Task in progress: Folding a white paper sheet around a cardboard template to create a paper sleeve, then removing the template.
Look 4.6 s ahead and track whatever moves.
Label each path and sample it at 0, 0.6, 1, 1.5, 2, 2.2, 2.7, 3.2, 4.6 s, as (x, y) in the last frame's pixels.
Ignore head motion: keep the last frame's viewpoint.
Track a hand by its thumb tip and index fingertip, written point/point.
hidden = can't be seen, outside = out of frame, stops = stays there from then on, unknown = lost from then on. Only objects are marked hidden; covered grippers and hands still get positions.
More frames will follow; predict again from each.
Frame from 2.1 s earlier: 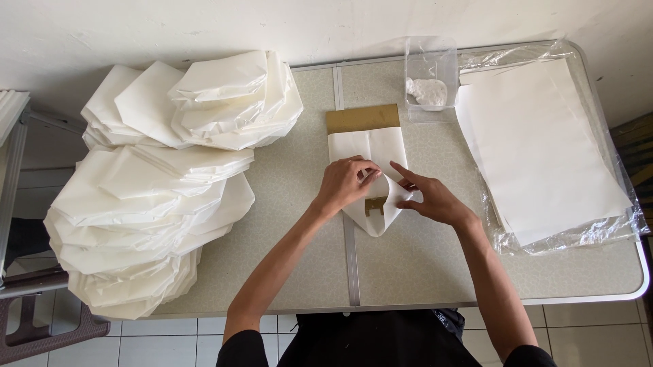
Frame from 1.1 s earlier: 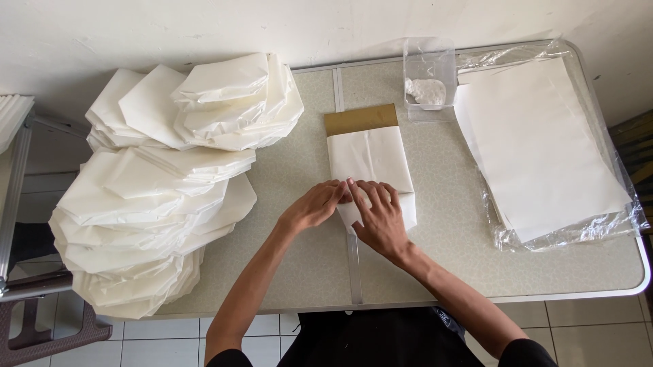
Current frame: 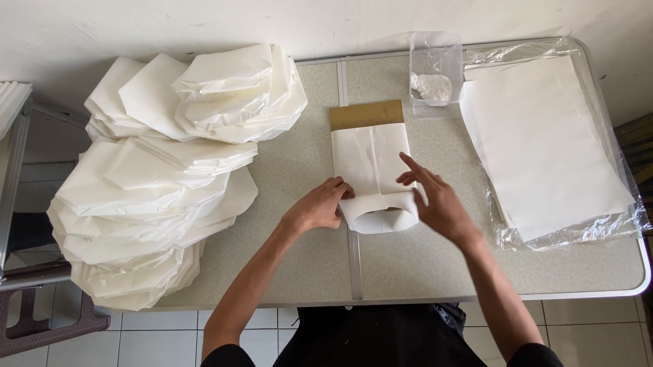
white paper sleeve: (372, 171) (374, 171) (375, 172) (376, 169) (373, 166) (372, 164) (370, 161) (370, 161) (375, 158)
left hand: (336, 216)/(350, 198) (344, 217)/(351, 199) (352, 209)/(353, 195) (356, 195)/(355, 176) (363, 177)/(362, 146) (366, 171)/(361, 141) (375, 161)/(354, 127) (385, 158)/(354, 129) (360, 167)/(361, 166)
right hand: (414, 196)/(402, 155) (418, 209)/(398, 177) (410, 202)/(399, 175) (406, 189)/(403, 162) (394, 169)/(408, 140) (386, 161)/(405, 131) (377, 154)/(412, 120) (395, 177)/(407, 135) (394, 175)/(396, 149)

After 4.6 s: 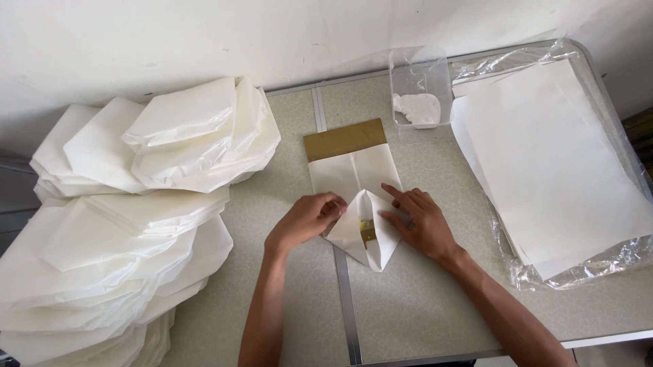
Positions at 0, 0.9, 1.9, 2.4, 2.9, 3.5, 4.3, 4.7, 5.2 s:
left hand: (344, 209)/(346, 205) (334, 219)/(337, 200) (340, 217)/(327, 185) (344, 221)/(336, 185) (343, 223)/(350, 204) (346, 218)/(345, 213) (349, 224)/(355, 214) (345, 218)/(355, 211) (353, 225)/(358, 218)
right hand: (384, 215)/(383, 186) (388, 212)/(386, 185) (358, 250)/(346, 214) (361, 227)/(357, 194) (393, 207)/(389, 188) (382, 211)/(380, 206) (383, 216)/(376, 213) (384, 216)/(376, 213) (383, 224)/(376, 223)

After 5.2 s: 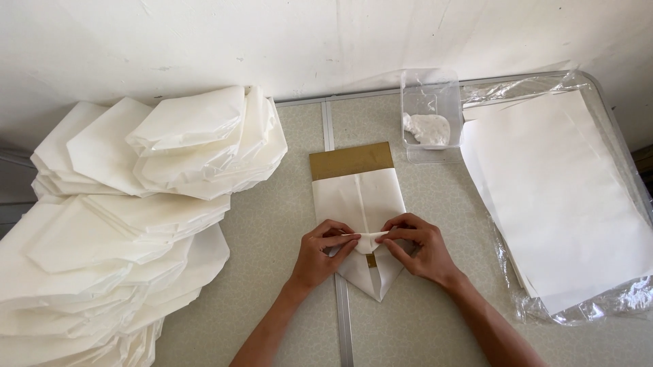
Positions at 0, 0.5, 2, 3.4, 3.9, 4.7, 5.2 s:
left hand: (354, 241)/(360, 234) (362, 248)/(362, 228) (365, 253)/(366, 249) (369, 294)/(366, 288) (376, 275)/(370, 275) (368, 283)/(364, 286) (364, 259)/(365, 258)
right hand: (385, 242)/(378, 241) (379, 240)/(376, 223) (384, 234)/(365, 244) (381, 236)/(363, 243) (375, 249)/(366, 246) (386, 273)/(366, 247) (383, 261)/(368, 249)

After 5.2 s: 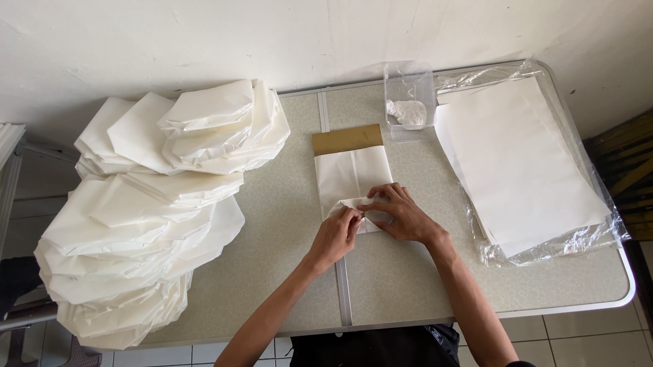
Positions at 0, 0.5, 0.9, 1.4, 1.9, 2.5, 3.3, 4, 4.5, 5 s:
white paper sleeve: (354, 189) (357, 187) (358, 189) (358, 189) (360, 185) (361, 188) (354, 185) (349, 175) (351, 170) (344, 165)
brown cardboard template: (353, 174) (356, 173) (356, 174) (357, 175) (359, 171) (359, 174) (351, 171) (345, 162) (349, 154) (338, 144)
left hand: (359, 222)/(360, 222) (356, 216)/(356, 205) (360, 220)/(353, 188) (356, 212)/(355, 193) (362, 224)/(361, 215) (358, 223)/(360, 219) (355, 223)/(357, 221) (349, 204)/(311, 189) (346, 208)/(313, 184) (314, 203)/(326, 206)
right hand: (375, 224)/(363, 214) (366, 215)/(363, 210) (368, 211)/(364, 208) (368, 215)/(369, 200) (370, 216)/(373, 214) (375, 236)/(368, 210) (374, 220)/(376, 219) (369, 211)/(396, 168) (373, 208)/(388, 173) (379, 201)/(400, 165)

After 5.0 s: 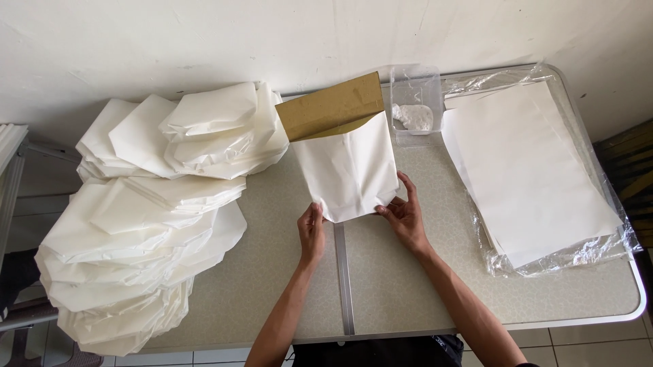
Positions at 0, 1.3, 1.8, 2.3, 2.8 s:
white paper sleeve: (347, 170) (371, 191) (368, 187) (401, 178) (417, 152)
brown cardboard template: (341, 149) (349, 188) (347, 186) (285, 185) (340, 218)
left hand: (316, 208)/(328, 212) (308, 208)/(310, 200) (301, 204)/(299, 199) (235, 208)/(241, 192) (297, 193)/(297, 187)
right hand: (381, 208)/(403, 172) (428, 182)/(414, 195) (414, 186)/(405, 211) (448, 179)/(430, 199) (467, 179)/(448, 169)

